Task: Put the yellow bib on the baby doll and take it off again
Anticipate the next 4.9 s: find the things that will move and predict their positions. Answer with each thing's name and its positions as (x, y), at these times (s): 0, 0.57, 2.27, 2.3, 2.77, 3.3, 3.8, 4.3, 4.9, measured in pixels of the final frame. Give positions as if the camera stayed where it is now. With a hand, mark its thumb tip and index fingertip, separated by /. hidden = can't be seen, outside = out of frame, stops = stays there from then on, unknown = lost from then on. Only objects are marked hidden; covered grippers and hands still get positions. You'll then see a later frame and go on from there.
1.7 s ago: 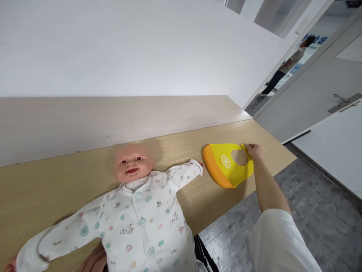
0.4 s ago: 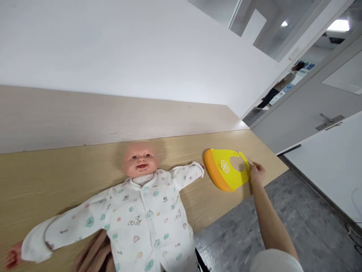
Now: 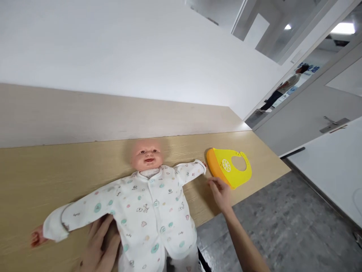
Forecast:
baby doll in white pajamas: (157, 216) (156, 215) (143, 150) stops
left hand: (124, 230)/(121, 216) (132, 212)/(120, 214) (127, 132)/(131, 130) (127, 132)/(131, 130) (127, 135)/(130, 133) (108, 151)/(111, 151) (102, 152)/(104, 148) (91, 148)/(97, 139) (84, 147)/(92, 139)

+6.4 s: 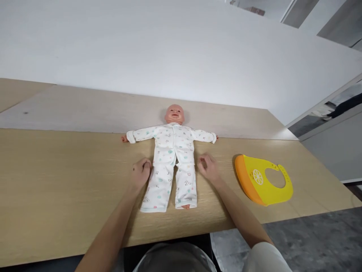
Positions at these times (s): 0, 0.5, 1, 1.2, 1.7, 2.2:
left hand: (146, 167)/(149, 172) (157, 231)/(160, 215) (177, 226)/(173, 211) (167, 226)/(166, 213) (174, 232)/(173, 223) (169, 236)/(172, 226)
right hand: (200, 161)/(198, 161) (197, 162)/(194, 160) (196, 162)/(193, 157) (198, 160)/(195, 157) (161, 219)/(163, 217) (165, 216)/(168, 215)

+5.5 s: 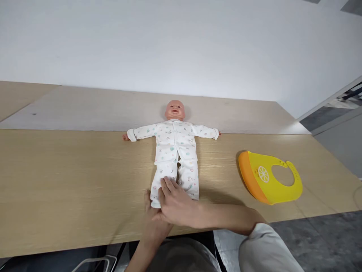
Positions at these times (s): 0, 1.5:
left hand: (173, 204)/(179, 191) (176, 212)/(179, 205)
right hand: (157, 207)/(158, 188) (156, 214)/(166, 196)

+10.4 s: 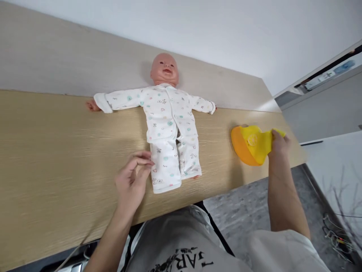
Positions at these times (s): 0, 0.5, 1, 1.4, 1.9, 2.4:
yellow bib with orange pocket: hidden (223, 105) (187, 112) (177, 98) (167, 102) (164, 105)
left hand: (151, 163)/(152, 169) (169, 87)/(172, 99) (127, 83)/(142, 89) (160, 63)/(158, 67) (149, 80)/(149, 77) (148, 75)/(152, 78)

